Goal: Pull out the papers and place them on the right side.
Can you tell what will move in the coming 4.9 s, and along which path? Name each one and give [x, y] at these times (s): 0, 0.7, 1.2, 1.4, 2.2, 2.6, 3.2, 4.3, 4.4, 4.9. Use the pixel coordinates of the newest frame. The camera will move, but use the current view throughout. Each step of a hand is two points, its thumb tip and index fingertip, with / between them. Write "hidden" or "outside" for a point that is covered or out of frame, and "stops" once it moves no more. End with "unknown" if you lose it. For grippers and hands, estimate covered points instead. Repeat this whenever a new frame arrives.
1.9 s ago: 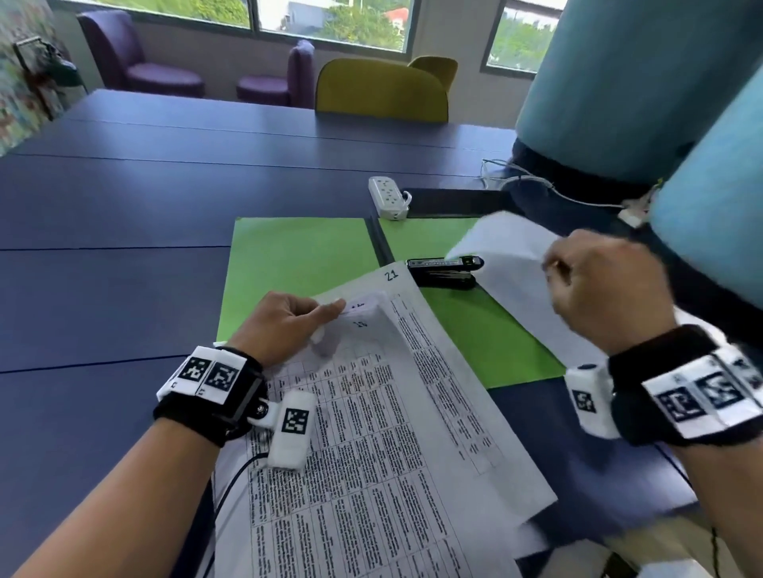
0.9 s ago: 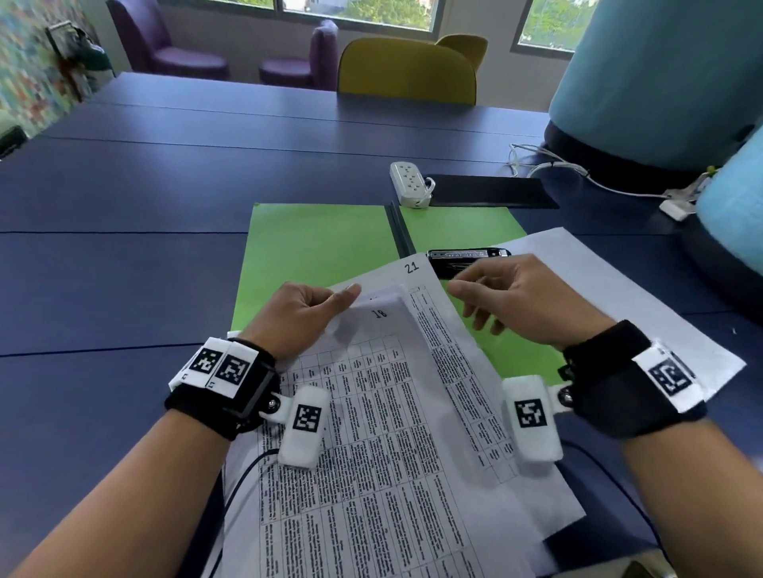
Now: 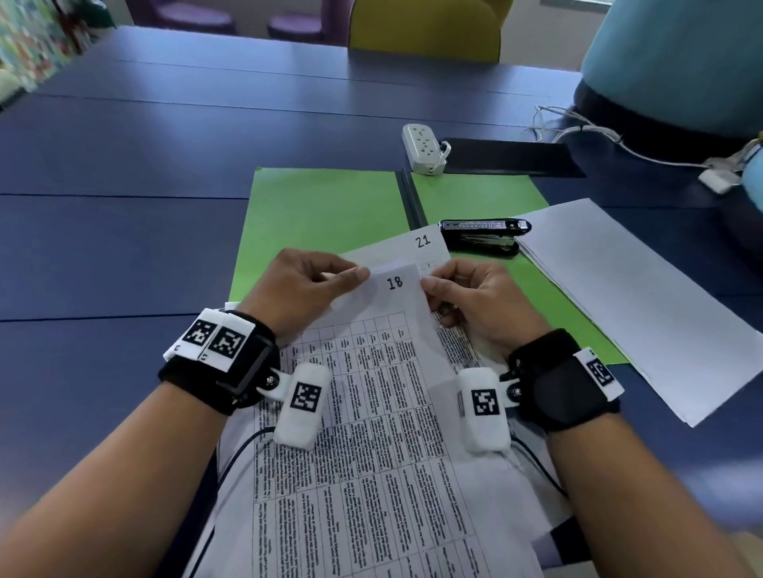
left hand: [368, 270]/[369, 273] [363, 264]/[363, 275] [368, 296]/[366, 277] [368, 294]/[363, 293] [370, 288]/[369, 276] [367, 289]/[367, 280] [370, 292]/[368, 276] [363, 307]/[360, 301] stops

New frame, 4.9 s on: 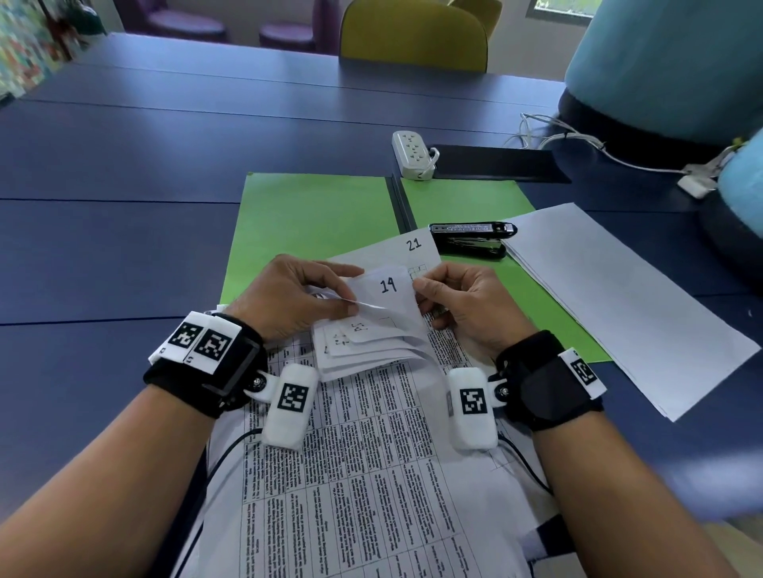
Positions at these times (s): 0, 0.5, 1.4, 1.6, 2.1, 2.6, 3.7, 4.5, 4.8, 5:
right hand: [413, 285]/[420, 293] [412, 291]/[420, 293] [407, 299]/[418, 294] [407, 306]/[413, 277] [404, 292]/[404, 296] [401, 315]/[401, 303] [417, 292]/[415, 283] [402, 320]/[405, 316] [409, 286]/[417, 300] [416, 293]/[415, 289]

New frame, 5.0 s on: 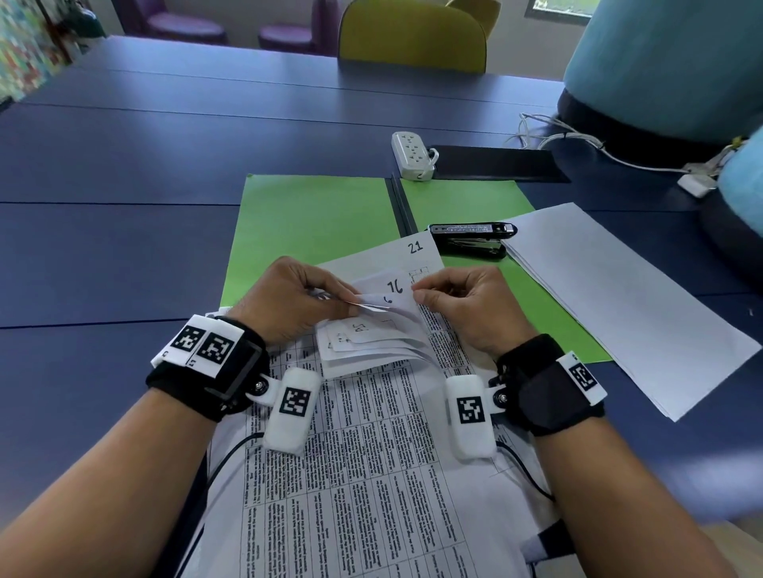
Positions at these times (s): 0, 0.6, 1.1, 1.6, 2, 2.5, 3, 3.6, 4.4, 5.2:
right hand: [416, 294]/[415, 290] [407, 303]/[415, 290] [405, 309]/[412, 306] [407, 310]/[407, 310] [400, 324]/[404, 319] [412, 296]/[414, 290] [403, 315]/[398, 311] [411, 294]/[407, 286] [401, 303]/[400, 296] [398, 311]/[401, 309]

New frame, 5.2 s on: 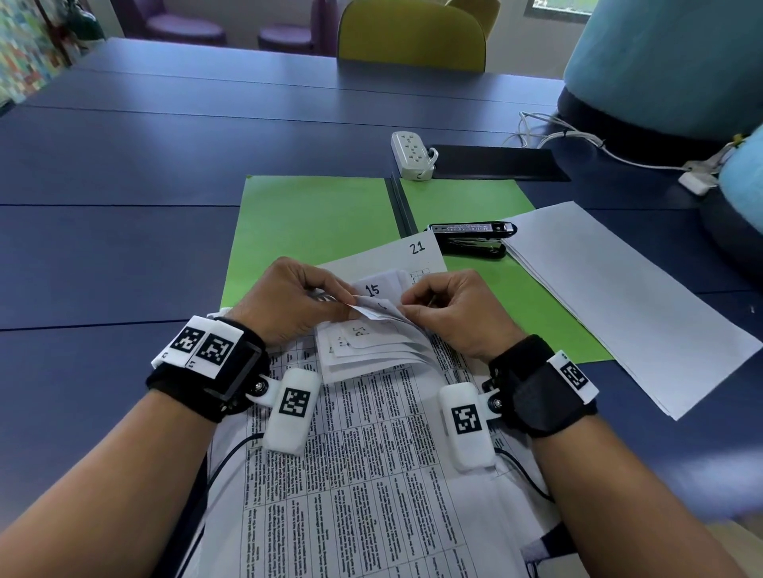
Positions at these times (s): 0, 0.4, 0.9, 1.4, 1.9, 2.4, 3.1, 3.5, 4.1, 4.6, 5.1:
right hand: [398, 311]/[401, 309] [394, 319]/[389, 313] [395, 312]/[397, 292] [391, 295]/[399, 327] [401, 308]/[399, 298] [406, 297]/[405, 291] [393, 305]/[400, 314] [400, 294]/[385, 250] [393, 289]/[378, 273] [391, 294]/[390, 298] [378, 288]/[365, 277]

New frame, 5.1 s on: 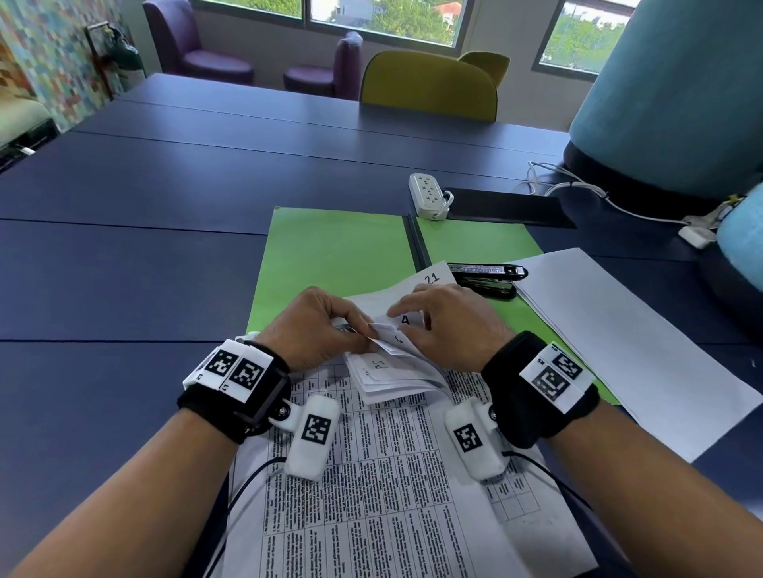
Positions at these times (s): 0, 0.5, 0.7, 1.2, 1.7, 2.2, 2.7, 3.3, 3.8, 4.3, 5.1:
printed sheet numbered 4: [405, 321] [404, 322] [404, 321] [404, 323] [404, 323] [405, 325] [402, 326] [420, 325] [461, 389] [553, 277] [653, 322]
left hand: [371, 348]/[375, 339] [374, 348]/[377, 338] [373, 350]/[376, 338] [373, 349]/[375, 341] [376, 350]/[376, 342] [376, 350]/[377, 341] [377, 352]/[379, 343] [385, 336]/[375, 330] [385, 332]/[370, 322] [377, 331]/[369, 326] [376, 333]/[370, 327]
right hand: [398, 322]/[385, 311] [395, 321]/[384, 311] [395, 321]/[387, 308] [393, 324]/[386, 306] [404, 329]/[392, 309] [402, 333]/[395, 312] [405, 324]/[394, 315] [418, 315]/[426, 342] [460, 337]/[462, 349] [633, 214]/[634, 245] [552, 291]/[546, 297]

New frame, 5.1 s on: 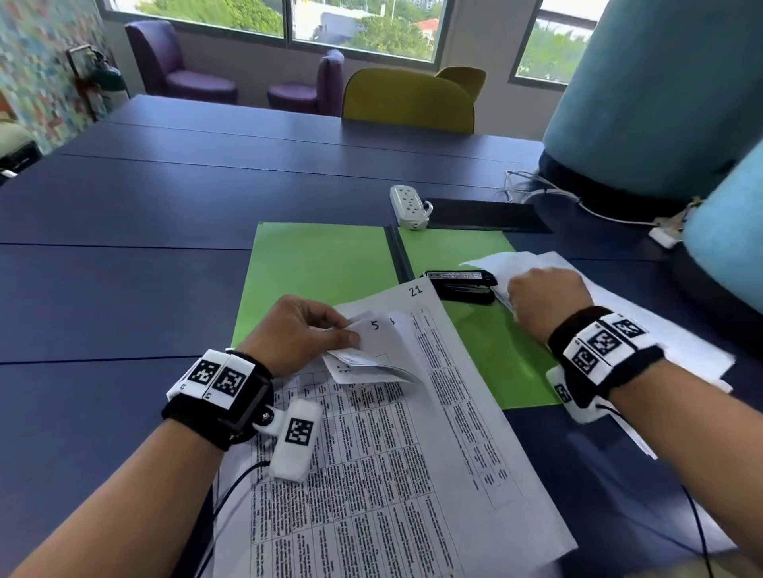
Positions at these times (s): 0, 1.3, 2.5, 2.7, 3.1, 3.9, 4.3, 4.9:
printed sheet numbered 4: [614, 319] [597, 350] [597, 350] [597, 350] [597, 350] [597, 350] hidden hidden
printed sheet numbered 5: [380, 335] [378, 338] [384, 335] [412, 354] [420, 381] [604, 161] [617, 324] [604, 337]
left hand: [358, 341]/[353, 336] [354, 343]/[355, 329] [347, 343]/[348, 349] [352, 343]/[346, 348] [352, 335]/[346, 341] [348, 309]/[341, 336] [355, 316]/[343, 344] [353, 338]/[360, 318]
right hand: [527, 294]/[522, 300] [393, 352]/[403, 364] [399, 354]/[412, 362] [416, 325]/[426, 339] [425, 352]/[449, 370] [714, 70]/[708, 110] [564, 289]/[559, 287] [417, 322]/[423, 332]

